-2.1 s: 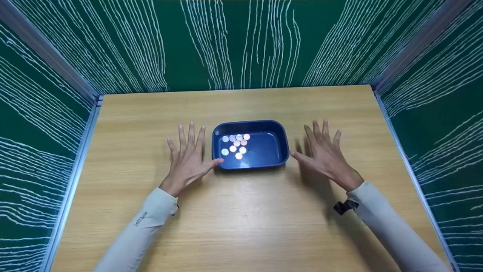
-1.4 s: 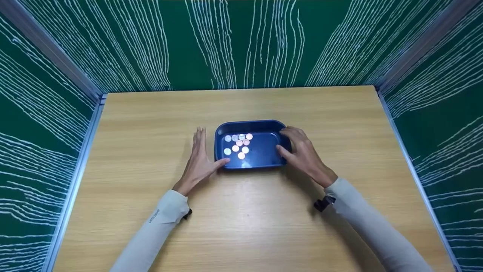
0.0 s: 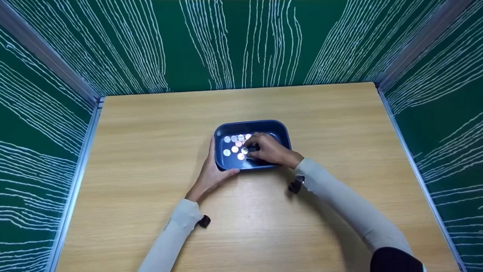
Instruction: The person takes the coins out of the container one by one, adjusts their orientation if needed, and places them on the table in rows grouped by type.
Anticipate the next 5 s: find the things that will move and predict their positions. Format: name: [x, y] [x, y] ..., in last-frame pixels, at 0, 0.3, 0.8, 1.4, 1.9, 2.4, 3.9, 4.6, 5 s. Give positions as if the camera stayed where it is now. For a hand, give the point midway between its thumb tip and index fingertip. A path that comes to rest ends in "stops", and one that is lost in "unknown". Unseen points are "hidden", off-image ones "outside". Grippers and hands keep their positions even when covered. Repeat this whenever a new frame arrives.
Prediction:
silver coin: [244, 150] [244, 150] [244, 151] [246, 151] [249, 148] [258, 145] [297, 138] [296, 145] [296, 145]
right hand: [254, 150] [253, 150] [253, 150] [254, 150] [258, 145] [269, 142] [308, 136] [306, 143] [307, 142]

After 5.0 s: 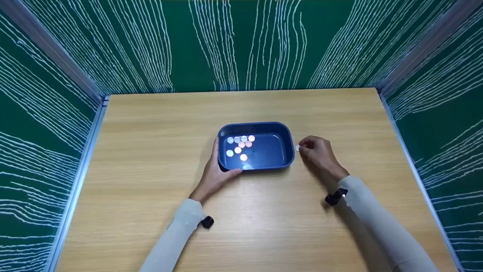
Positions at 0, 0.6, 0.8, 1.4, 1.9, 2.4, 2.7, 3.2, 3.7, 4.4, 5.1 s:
copper coin: [244, 157] [244, 157] [244, 157] [244, 157] [244, 157] [244, 157] [244, 157] [244, 158] [254, 153] [270, 147] [292, 146]
right hand: [309, 145] [304, 134] [298, 134] [278, 143] [264, 149] [253, 154] [251, 156] [251, 155] [256, 155] [279, 146] [301, 144]

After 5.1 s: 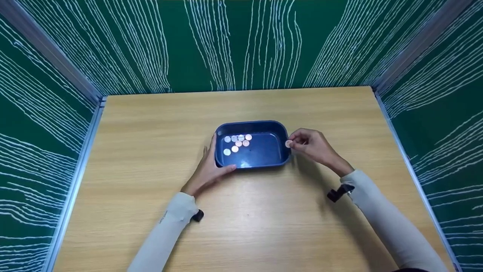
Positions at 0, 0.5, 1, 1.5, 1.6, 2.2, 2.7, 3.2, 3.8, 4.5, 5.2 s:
copper coin: [288, 144] [296, 150] [296, 157] [296, 157] [296, 157] [296, 153] [295, 154] [295, 154] hidden hidden hidden
right hand: [298, 142] [307, 148] [307, 154] [306, 156] [306, 155] [307, 151] [306, 148] [304, 136] [285, 133] [269, 138] [258, 141]

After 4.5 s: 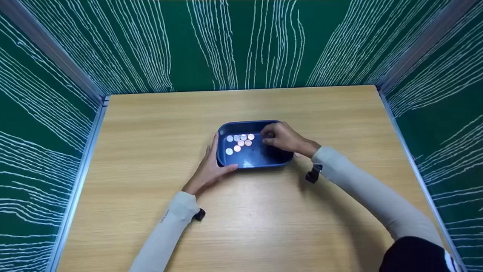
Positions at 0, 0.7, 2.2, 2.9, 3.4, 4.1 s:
copper coin: [248, 143] [248, 143] [249, 148] [250, 154] [259, 150] [274, 144]
right hand: [271, 137] [260, 141] [258, 146] [259, 151] [270, 147] [283, 142]

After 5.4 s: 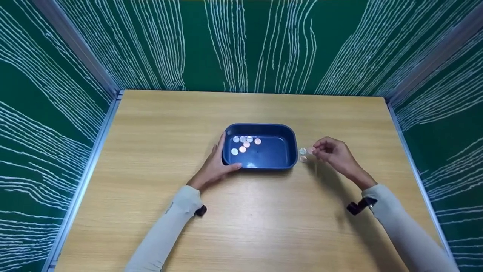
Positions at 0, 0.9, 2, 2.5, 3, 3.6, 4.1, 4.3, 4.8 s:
copper coin: [312, 150] [310, 161] stops
right hand: [323, 148] [321, 158] [322, 153] [318, 141] [300, 139] [285, 141] [275, 142] [271, 142] [265, 141]

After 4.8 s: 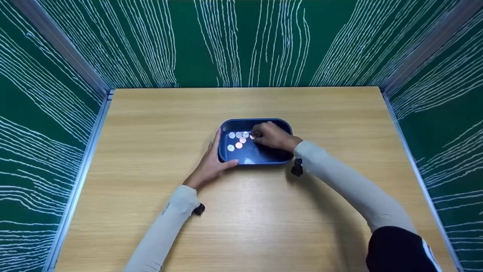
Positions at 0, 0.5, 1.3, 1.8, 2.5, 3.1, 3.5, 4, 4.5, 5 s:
copper coin: [253, 137] [253, 138] [257, 146] [271, 147] [291, 152] [304, 154] [314, 156] stops
right hand: [262, 136] [262, 136] [267, 144] [280, 146] [300, 149] [315, 152] [324, 154] [326, 152] stops

